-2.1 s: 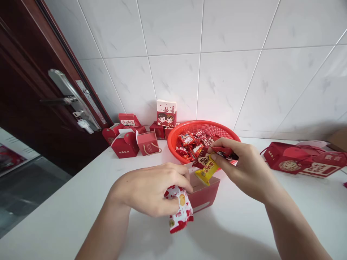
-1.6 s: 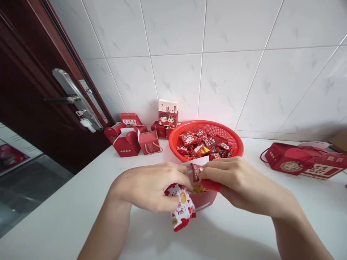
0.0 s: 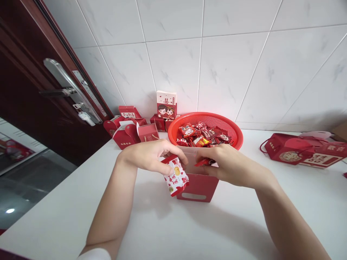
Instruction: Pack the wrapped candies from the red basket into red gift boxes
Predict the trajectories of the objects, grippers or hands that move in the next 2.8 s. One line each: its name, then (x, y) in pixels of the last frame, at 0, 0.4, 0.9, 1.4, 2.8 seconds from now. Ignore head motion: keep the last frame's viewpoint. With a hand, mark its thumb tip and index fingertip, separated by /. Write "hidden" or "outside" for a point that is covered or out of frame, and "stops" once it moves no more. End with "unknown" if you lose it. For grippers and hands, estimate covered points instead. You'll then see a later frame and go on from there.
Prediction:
white and red snack packet: (175, 176) (176, 176) (169, 178) (186, 163) (194, 137)
dark red wrapped candy: (204, 162) (199, 149) hidden hidden hidden
left hand: (173, 174)/(188, 168) (174, 177)/(186, 172) (169, 183)/(179, 177) (187, 163)/(192, 157) (192, 153)/(185, 158)
right hand: (203, 166)/(196, 168) (204, 157)/(200, 152) (193, 164)/(191, 168) (192, 151)/(195, 161) (200, 140)/(204, 136)

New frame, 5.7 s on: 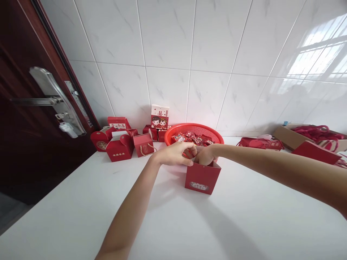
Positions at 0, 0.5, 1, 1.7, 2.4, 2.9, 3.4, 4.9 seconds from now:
red gift bag with oval window: (202, 176) (203, 174) (203, 172) (217, 183) (313, 162) (296, 164) stops
left hand: (193, 165)/(194, 158) (192, 163)/(198, 158) (195, 158)/(198, 157) (215, 159)/(217, 162) (187, 155)/(181, 149) (164, 164)/(159, 160) unknown
right hand: (192, 167)/(189, 160) (228, 153)/(223, 145) (213, 159)/(209, 159) (237, 170)/(230, 162) (320, 156)/(313, 154) (306, 151)/(323, 147) (199, 256)/(206, 252) outside

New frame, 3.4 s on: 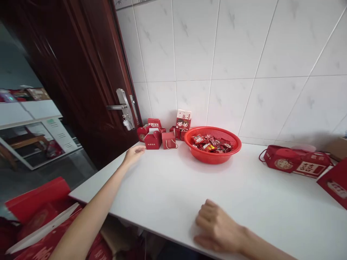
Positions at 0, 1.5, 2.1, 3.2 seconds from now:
small red gift box with rope handles and white lining: (169, 140) (171, 141) (194, 160) (201, 180)
right hand: (196, 227)/(203, 228) (157, 258)/(163, 249) (203, 153)/(208, 145) (219, 174)/(217, 170)

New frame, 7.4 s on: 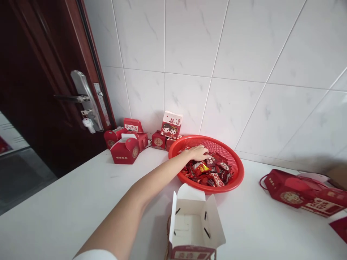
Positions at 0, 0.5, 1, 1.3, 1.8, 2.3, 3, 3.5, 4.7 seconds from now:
red candy packet with black and white label: hidden hidden hidden hidden hidden hidden (222, 153) (226, 143) (228, 146)
left hand: (209, 157)/(207, 157) (208, 157)/(207, 157) (208, 167)/(208, 161) (200, 156)/(201, 157) (204, 163)/(210, 161) (206, 160)/(206, 162) (212, 149)/(208, 149) (222, 145)/(220, 139) (228, 146)/(227, 146)

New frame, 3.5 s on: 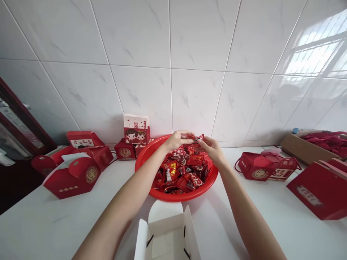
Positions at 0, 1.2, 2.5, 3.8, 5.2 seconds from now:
red candy packet with black and white label: (199, 139) (201, 142) (193, 143) (199, 141) (199, 140)
left hand: (195, 142)/(194, 135) (200, 142)/(201, 142) (200, 135)/(197, 140) (199, 131)/(198, 139) (194, 150)/(193, 141)
right hand: (197, 139)/(195, 141) (202, 136)/(202, 142) (193, 142)/(196, 148) (202, 135)/(205, 143) (194, 144)/(196, 140)

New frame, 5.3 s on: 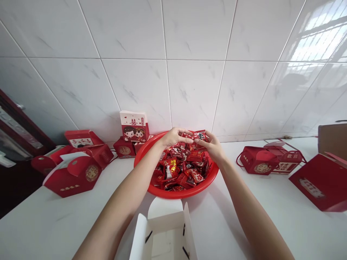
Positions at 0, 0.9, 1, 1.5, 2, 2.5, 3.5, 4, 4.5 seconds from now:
left hand: (194, 144)/(193, 137) (195, 132)/(192, 135) (196, 133)/(193, 136) (185, 140)/(188, 142) (184, 156)/(187, 154) (177, 153)/(181, 152) (177, 164)/(175, 160) (178, 162)/(178, 158) (180, 160)/(184, 156)
right hand: (193, 139)/(196, 136) (197, 134)/(198, 134) (194, 139)/(197, 136) (197, 139)/(200, 135) stops

